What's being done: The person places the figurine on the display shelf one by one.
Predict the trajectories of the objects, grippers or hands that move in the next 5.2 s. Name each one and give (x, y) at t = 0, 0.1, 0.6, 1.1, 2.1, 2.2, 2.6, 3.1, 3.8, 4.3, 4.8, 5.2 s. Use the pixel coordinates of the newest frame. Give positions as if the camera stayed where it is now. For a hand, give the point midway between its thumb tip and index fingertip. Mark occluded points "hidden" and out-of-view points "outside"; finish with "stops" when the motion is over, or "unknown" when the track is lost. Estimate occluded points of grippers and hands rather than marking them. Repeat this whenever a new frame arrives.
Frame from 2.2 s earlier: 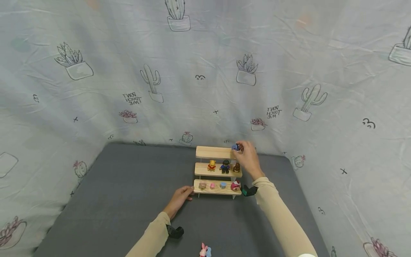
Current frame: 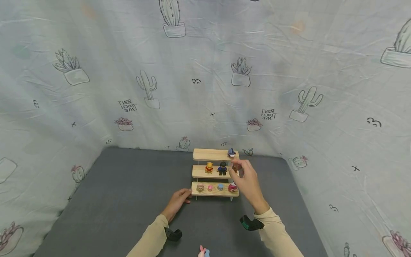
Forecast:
small light blue figurine: (207, 253) (207, 253) (207, 253) (207, 253) (207, 253) (207, 253) (211, 254) (216, 249) (215, 242) (215, 237) (218, 227) (220, 217)
right hand: (229, 167) (226, 172) (218, 192) (211, 212) outside outside (203, 255) (208, 255) (211, 247) (213, 239) (215, 229) (218, 219)

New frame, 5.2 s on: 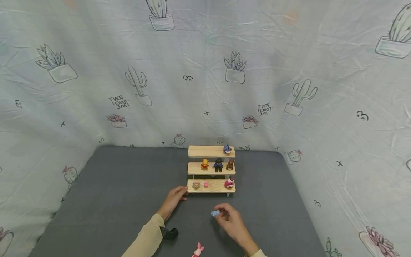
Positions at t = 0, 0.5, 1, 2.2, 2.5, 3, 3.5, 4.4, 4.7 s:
small light blue figurine: (215, 213) (217, 201) (217, 195) (224, 181) (230, 171) (225, 152) (223, 143) (216, 146) (215, 149)
right hand: (213, 215) (216, 203) (215, 197) (216, 184) (219, 175) (219, 153) (219, 143) (212, 147) (210, 151)

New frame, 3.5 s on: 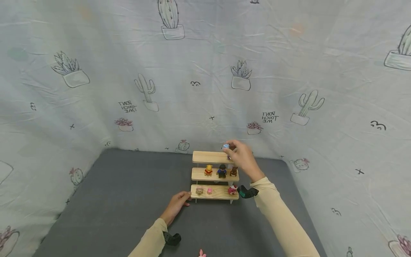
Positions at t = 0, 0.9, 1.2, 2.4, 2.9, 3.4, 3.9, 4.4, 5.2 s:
small light blue figurine: (226, 146) (219, 150) (218, 153) (216, 155) (215, 160) stops
right hand: (222, 147) (215, 150) (213, 153) (211, 156) (209, 158) (208, 169) (204, 198) (201, 215) (200, 229)

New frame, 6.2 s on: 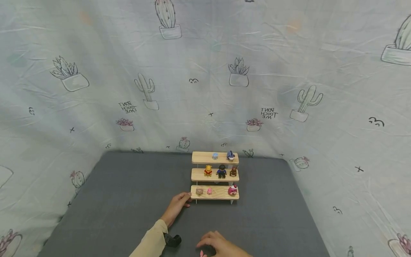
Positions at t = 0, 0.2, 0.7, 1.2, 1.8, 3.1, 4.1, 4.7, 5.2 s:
pink long-eared piglet figurine: (202, 254) (202, 254) (204, 254) (201, 255) (206, 241) (213, 204) (211, 169) (208, 158) (209, 151)
right hand: (198, 256) outside outside outside (202, 242) (208, 205) (207, 169) (205, 159) (203, 150)

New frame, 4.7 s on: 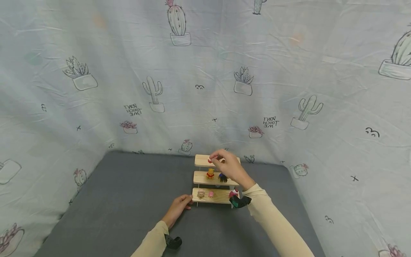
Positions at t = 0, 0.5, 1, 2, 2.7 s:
pink long-eared piglet figurine: (211, 160) (212, 153) (210, 151) (207, 159) (206, 158)
right hand: (209, 160) (207, 152) (206, 143) (202, 157) (202, 155)

